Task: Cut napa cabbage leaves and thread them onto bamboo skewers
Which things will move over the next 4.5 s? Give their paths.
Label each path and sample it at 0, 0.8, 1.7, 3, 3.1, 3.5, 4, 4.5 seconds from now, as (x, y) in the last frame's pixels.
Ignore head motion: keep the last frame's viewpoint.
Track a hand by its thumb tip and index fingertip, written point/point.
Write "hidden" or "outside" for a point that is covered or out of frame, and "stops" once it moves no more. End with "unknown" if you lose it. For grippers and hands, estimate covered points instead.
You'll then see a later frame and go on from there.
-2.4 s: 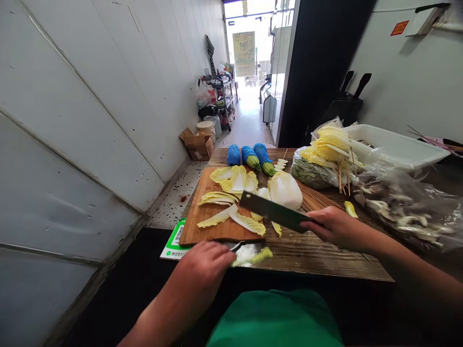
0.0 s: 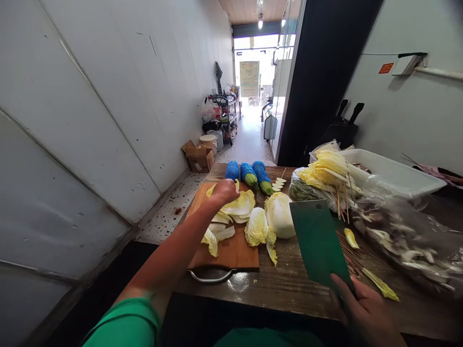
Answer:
steel cleaver: (320, 245) (239, 235) (230, 247) (231, 248) (220, 248) (242, 212) (295, 236) (320, 246)
napa cabbage leaf: (236, 189) (227, 259) (235, 263) (236, 263) (235, 265) (184, 232) (221, 220) (217, 219)
left hand: (241, 192)/(237, 192) (206, 270)/(214, 260) (213, 268)/(220, 257) (214, 268)/(221, 257) (214, 269)/(221, 258) (178, 259)/(179, 251) (208, 212)/(215, 207) (221, 250)/(227, 250)
right hand: (332, 279)/(347, 318) (258, 245)/(268, 257) (255, 255)/(265, 261) (254, 258)/(262, 263) (247, 258)/(254, 263) (259, 237)/(269, 255) (310, 270)/(321, 299) (332, 281)/(342, 314)

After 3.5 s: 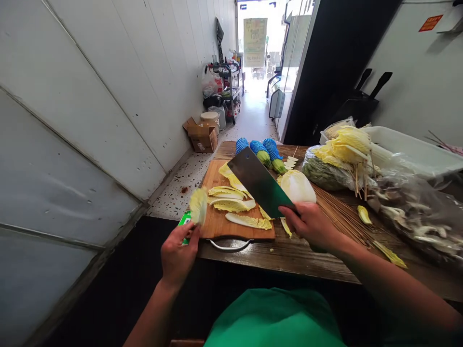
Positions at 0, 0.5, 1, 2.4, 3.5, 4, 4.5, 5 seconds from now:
steel cleaver: (262, 185) (315, 209) (339, 218) (343, 222) (244, 219) (244, 216) (235, 220) (220, 218)
napa cabbage leaf: (198, 205) (234, 195) (229, 194) stops
cabbage leaf strip: (249, 221) (249, 221) (255, 222) (240, 203) hidden hidden hidden hidden
napa cabbage leaf: (249, 179) (249, 179) (249, 179) (249, 159) (235, 225) (233, 225) (233, 228) (230, 228)
left hand: (197, 229)/(197, 222) (222, 187)/(228, 182) (238, 221)/(243, 222) (255, 157)/(252, 160) (249, 244)/(253, 235) (243, 242)/(247, 231) stops
right hand: (281, 209)/(290, 226) (331, 239)/(340, 263) (351, 248)/(357, 275) (354, 252)/(358, 278) (269, 223)/(279, 229) (272, 224)/(279, 231) (259, 223)/(268, 227) (246, 222)/(254, 226)

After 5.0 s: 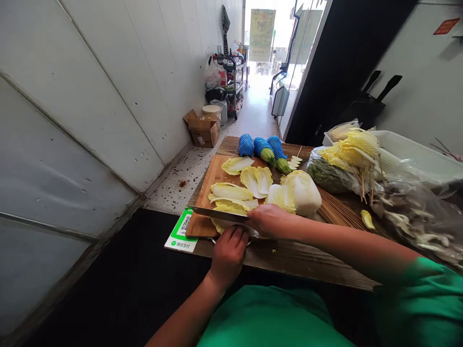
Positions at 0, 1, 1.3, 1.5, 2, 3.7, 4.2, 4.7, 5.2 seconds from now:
steel cleaver: (223, 216) (263, 223) (269, 219) (299, 204) (332, 216) (336, 219) (334, 222) (265, 208) (272, 195)
napa cabbage leaf: (233, 227) (198, 197) (153, 179) (247, 218) (241, 214) (229, 209) (229, 209) hidden hidden
napa cabbage leaf: (256, 180) (256, 180) (256, 180) (256, 180) (256, 180) (264, 176) (261, 156) (233, 223) (237, 211)
left hand: (247, 241)/(251, 232) (196, 203)/(192, 198) (172, 196)/(164, 190) (247, 228)/(254, 222) (250, 227)/(256, 220) (257, 179)/(269, 178) (259, 163)/(261, 165) (237, 240)/(241, 232) (240, 221)/(244, 215)
right hand: (251, 222)/(257, 225) (289, 235)/(295, 242) (295, 232)/(304, 244) (323, 231)/(333, 251) (352, 250)/(361, 276) (346, 246)/(353, 272) (345, 253)/(354, 277) (293, 229)/(301, 243) (295, 216)/(303, 231)

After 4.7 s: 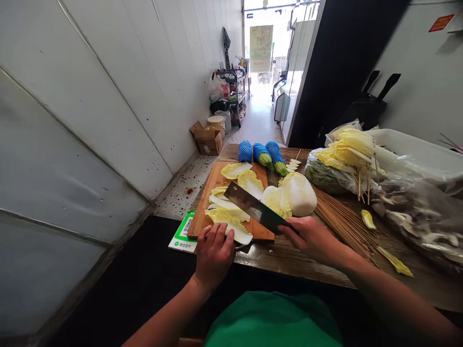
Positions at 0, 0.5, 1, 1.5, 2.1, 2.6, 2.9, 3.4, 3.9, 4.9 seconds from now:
steel cleaver: (257, 208) (263, 196) (239, 214) (232, 221) (212, 221) (249, 186) (298, 198) (338, 214) (345, 221) (344, 224)
napa cabbage leaf: (230, 225) (234, 213) (231, 226) (229, 230) (225, 231) (232, 220) (232, 217) (257, 196) (259, 187) (259, 179)
left hand: (232, 240)/(236, 232) (236, 222)/(241, 217) (234, 241)/(239, 232) (232, 243)/(239, 233) (233, 245)/(240, 234) (224, 229)/(231, 217) (223, 219)/(231, 219) (248, 202)/(257, 195) (256, 191)/(258, 191) (253, 185)/(253, 180)
right hand: (282, 227)/(291, 241) (284, 216)/(293, 230) (263, 222)/(274, 227) (259, 223)/(269, 227) (240, 224)/(246, 229) (272, 209)/(280, 223) (313, 229)/(323, 251) (347, 244)/(355, 271) (354, 252)/(360, 277) (352, 254)/(359, 280)

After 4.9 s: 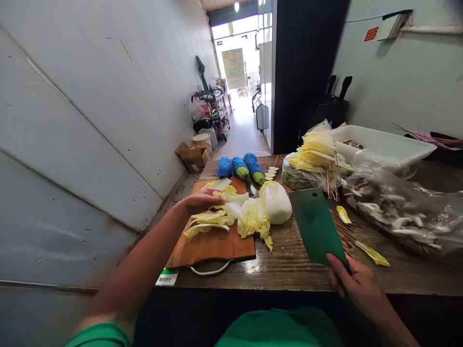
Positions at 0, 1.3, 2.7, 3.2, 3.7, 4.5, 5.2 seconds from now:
steel cleaver: (317, 228) (266, 223) (282, 210) (291, 215) (305, 218) (209, 238) (205, 242)
napa cabbage leaf: (231, 198) (235, 237) (212, 215) stops
napa cabbage leaf: (231, 200) (231, 200) (231, 200) (232, 201) (242, 175) (209, 250) (208, 255)
left hand: (225, 205)/(227, 199) (240, 253)/(240, 238) (222, 190)/(215, 192) (231, 187)/(228, 184) (239, 169)/(241, 172) (192, 244)/(188, 239) (216, 266)/(218, 258)
right hand: (326, 259)/(337, 285) (270, 238)/(267, 250) (289, 224)/(292, 239) (300, 233)/(305, 249) (315, 240)/(315, 255) (233, 251)/(243, 259) (227, 247)/(235, 250)

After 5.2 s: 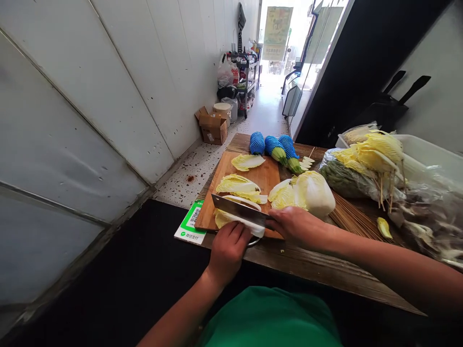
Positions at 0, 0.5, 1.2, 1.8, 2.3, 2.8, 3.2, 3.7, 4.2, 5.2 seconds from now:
steel cleaver: (242, 211) (243, 213) (266, 174) (284, 237) (299, 258) (352, 265) (344, 257) (346, 250) (355, 242) (242, 215)
napa cabbage leaf: (239, 224) (239, 225) (233, 210) (213, 176) (250, 167) (241, 185) stops
napa cabbage leaf: (247, 162) (247, 162) (247, 162) (247, 162) (247, 162) (247, 162) (247, 162) (251, 159) (247, 147) (236, 226)
thin cabbage stem strip: (242, 200) (242, 200) (242, 200) (242, 200) (242, 200) (243, 202) (250, 219) hidden hidden hidden
left hand: (250, 237)/(253, 230) (249, 240)/(255, 229) (232, 222)/(232, 216) (219, 161)/(217, 164) (262, 149)/(263, 155) (254, 209)/(251, 209) (247, 214)/(254, 214) (255, 160)/(251, 158) (256, 160)/(256, 159) (245, 239)/(253, 228)
right hand: (268, 223)/(273, 227) (266, 222)/(274, 227) (288, 202)/(289, 213) (302, 250)/(306, 261) (324, 273)/(323, 285) (379, 291)/(373, 306) (370, 283)/(361, 296) (370, 273)/(359, 287) (377, 270)/(380, 294) (267, 223)/(275, 227)

